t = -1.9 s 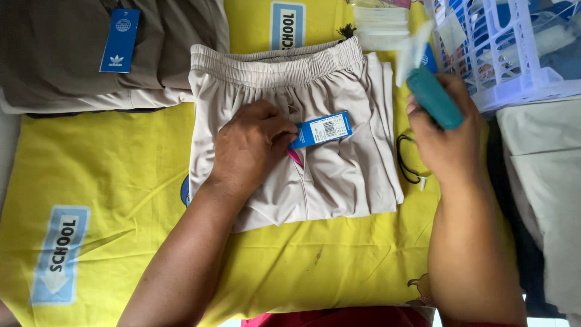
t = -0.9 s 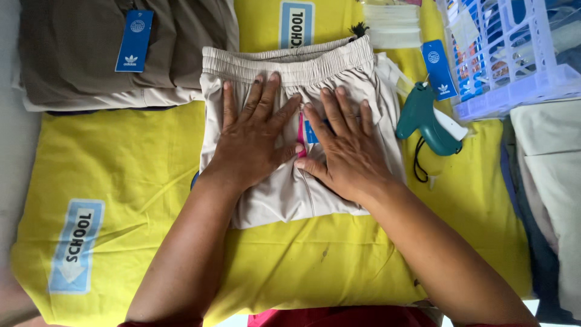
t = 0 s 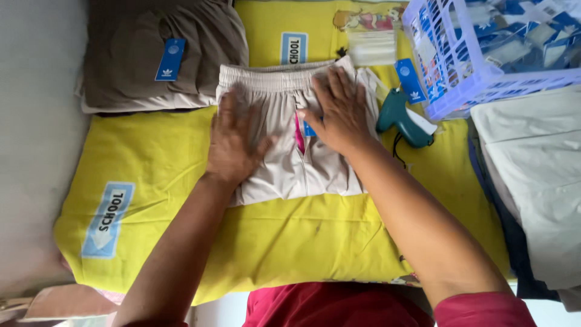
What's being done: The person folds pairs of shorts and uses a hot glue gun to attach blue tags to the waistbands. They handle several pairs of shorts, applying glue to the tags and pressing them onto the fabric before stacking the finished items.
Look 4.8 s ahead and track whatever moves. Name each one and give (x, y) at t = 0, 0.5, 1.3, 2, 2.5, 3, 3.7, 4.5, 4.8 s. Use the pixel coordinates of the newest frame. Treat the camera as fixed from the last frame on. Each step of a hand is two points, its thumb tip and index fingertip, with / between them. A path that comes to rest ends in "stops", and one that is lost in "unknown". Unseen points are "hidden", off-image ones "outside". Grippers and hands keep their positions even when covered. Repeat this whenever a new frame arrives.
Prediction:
folded beige shorts with pink pocket lining: (295, 134) (296, 131) (298, 131) (201, 96) (151, 34) (167, 43) (172, 48) stops
blue hang tag with barcode: (310, 127) (310, 127) (316, 127) (224, 80) (163, 15) (168, 29) (136, 34) (133, 56) (121, 34)
left hand: (276, 137)/(256, 103) (243, 127)/(228, 112) (260, 132)/(262, 114) (128, 108)/(130, 75) (76, 6)/outside (143, 57)/(115, 21) (148, 51)/(149, 60) (140, 50)/(118, 33) (116, 28)/(107, 14)
right hand: (300, 114)/(315, 81) (352, 107)/(375, 84) (324, 122)/(327, 107) (241, 66)/(238, 50) (174, 2)/outside (159, 49)/(171, 5) (121, 27)/(146, 39) (158, 54)/(143, 33) (159, 52)/(138, 15)

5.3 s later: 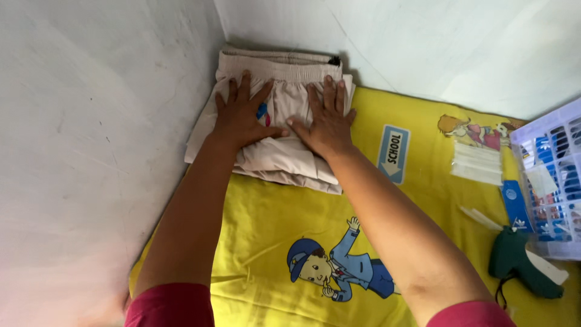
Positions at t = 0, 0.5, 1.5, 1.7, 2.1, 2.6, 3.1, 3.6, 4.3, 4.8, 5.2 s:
left hand: (286, 133)/(271, 80) (276, 106)/(254, 72) (280, 139)/(253, 102) (281, 139)/(254, 103) (282, 138)/(250, 108) (385, 268)/(394, 224) (499, 305)/(509, 304) outside outside outside outside
right hand: (291, 122)/(309, 88) (275, 149)/(292, 104) (284, 149)/(302, 106) (294, 155)/(314, 108) (348, 221)/(360, 183) (471, 319)/(480, 295) outside outside outside outside outside

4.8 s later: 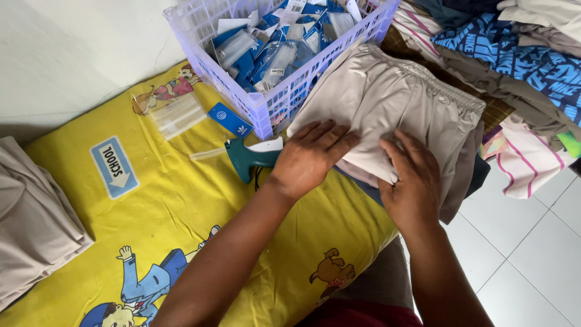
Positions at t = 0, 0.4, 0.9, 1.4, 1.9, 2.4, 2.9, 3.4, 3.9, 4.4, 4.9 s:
folded beige shorts: (390, 118) (352, 136) (278, 222) (258, 255) (188, 231) (157, 214) (157, 215) (155, 216) (154, 218) (159, 215) (159, 216)
blue Adidas hang tag: (230, 120) (230, 120) (230, 120) (230, 120) (230, 120) (230, 120) (230, 120) (230, 120) (230, 120) (230, 120) (210, 112)
left hand: (343, 143)/(360, 133) (268, 154)/(253, 132) (235, 184)/(246, 172) (195, 245)/(188, 213) (104, 259)/(80, 242) (145, 209)/(137, 189) (150, 215)/(147, 189) (153, 206)/(156, 199) (158, 198)/(158, 193) (154, 197)/(160, 198) (153, 200)/(160, 194)
right hand: (380, 164)/(383, 139) (365, 197)/(354, 167) (306, 293)/(264, 285) (299, 216)/(298, 174) (198, 177)/(177, 154) (149, 212)/(139, 193) (164, 190)/(166, 183) (172, 182)/(170, 180) (166, 187)/(161, 185) (165, 176)/(166, 172) (221, 117)/(216, 110)

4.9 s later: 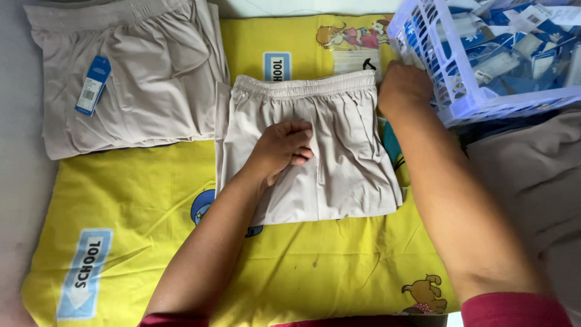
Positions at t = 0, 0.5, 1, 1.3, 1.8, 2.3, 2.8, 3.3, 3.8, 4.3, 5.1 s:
green tagging gun: (391, 144) (391, 144) (391, 144) (391, 144) (391, 144) (391, 144) (391, 144) (397, 139) (407, 129) (340, 147) (335, 158)
blue Adidas hang tag: (396, 80) (390, 62) (384, 64) (328, 144) (334, 151) (329, 148) (335, 149) (334, 149) (334, 146) (331, 153) (319, 134)
left hand: (309, 133)/(311, 130) (307, 132)/(309, 136) (315, 144)/(314, 132) (315, 139)/(313, 134) (311, 138)/(311, 132) (310, 141)/(314, 132) (312, 141)/(311, 131) (312, 142)/(311, 131) (311, 138)/(311, 132) (307, 144)/(309, 132) (311, 138)/(312, 127)
right hand: (396, 91)/(393, 80) (389, 61)/(398, 70) (385, 62)/(387, 59) (318, 127)/(313, 128) (329, 137)/(323, 135) (322, 135)/(319, 124) (366, 122)/(359, 108) (399, 160)/(405, 118) (391, 155)/(389, 124) (348, 162)/(337, 131) (353, 162)/(331, 137)

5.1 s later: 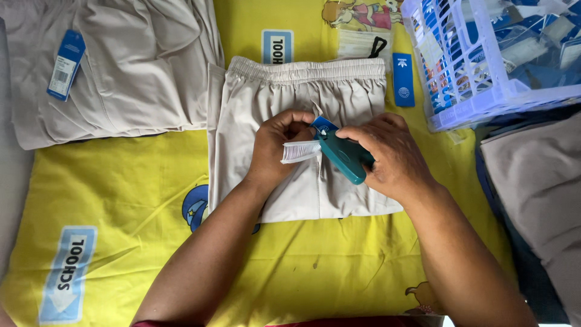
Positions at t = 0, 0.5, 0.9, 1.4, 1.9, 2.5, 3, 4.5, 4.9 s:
green tagging gun: (342, 153) (336, 151) (339, 154) (341, 154) (339, 152) (384, 141) (402, 123) (422, 146) (422, 146)
blue Adidas hang tag: (324, 125) (323, 126) (327, 131) (320, 136) (323, 128) (334, 142) (331, 140) (310, 155) (310, 155)
left hand: (315, 130)/(317, 117) (314, 131)/(317, 122) (321, 144)/(326, 128) (322, 146)/(326, 128) (322, 141)/(325, 121) (311, 137)/(319, 120) (305, 125)/(314, 117) (313, 145)/(308, 101) (310, 145)/(306, 103)
right hand: (360, 157)/(338, 130) (356, 157)/(336, 123) (357, 150)/(341, 126) (357, 139)/(350, 139) (349, 143)/(346, 134) (380, 143)/(385, 124) (396, 143)/(426, 103) (317, 129)/(329, 87) (306, 130)/(325, 83)

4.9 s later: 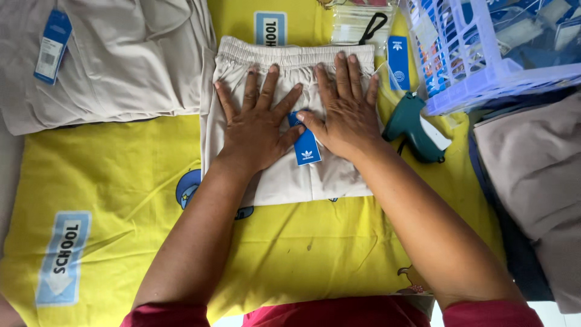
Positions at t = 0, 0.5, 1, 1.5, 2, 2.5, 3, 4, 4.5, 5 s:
folded beige shorts: (290, 124) (290, 124) (289, 119) (292, 125) (195, 113) (67, 18) (80, 15) (93, 24) stops
blue Adidas hang tag: (304, 138) (304, 138) (301, 128) (301, 137) (218, 144) (90, 52) (91, 47) stops
left hand: (304, 127)/(300, 85) (308, 131)/(299, 91) (220, 114)/(199, 106) (208, 115)/(206, 76) (79, 107)/(71, 68) outside (52, 2)/outside (71, 41)/outside (95, 63)/(43, 24) (177, 113)/(174, 98)
right hand: (300, 113)/(319, 65) (299, 128)/(323, 87) (342, 88)/(364, 72) (350, 94)/(348, 79) (278, 74)/(270, 52) outside outside (82, 68)/outside (94, 74)/(97, 3) (251, 114)/(249, 95)

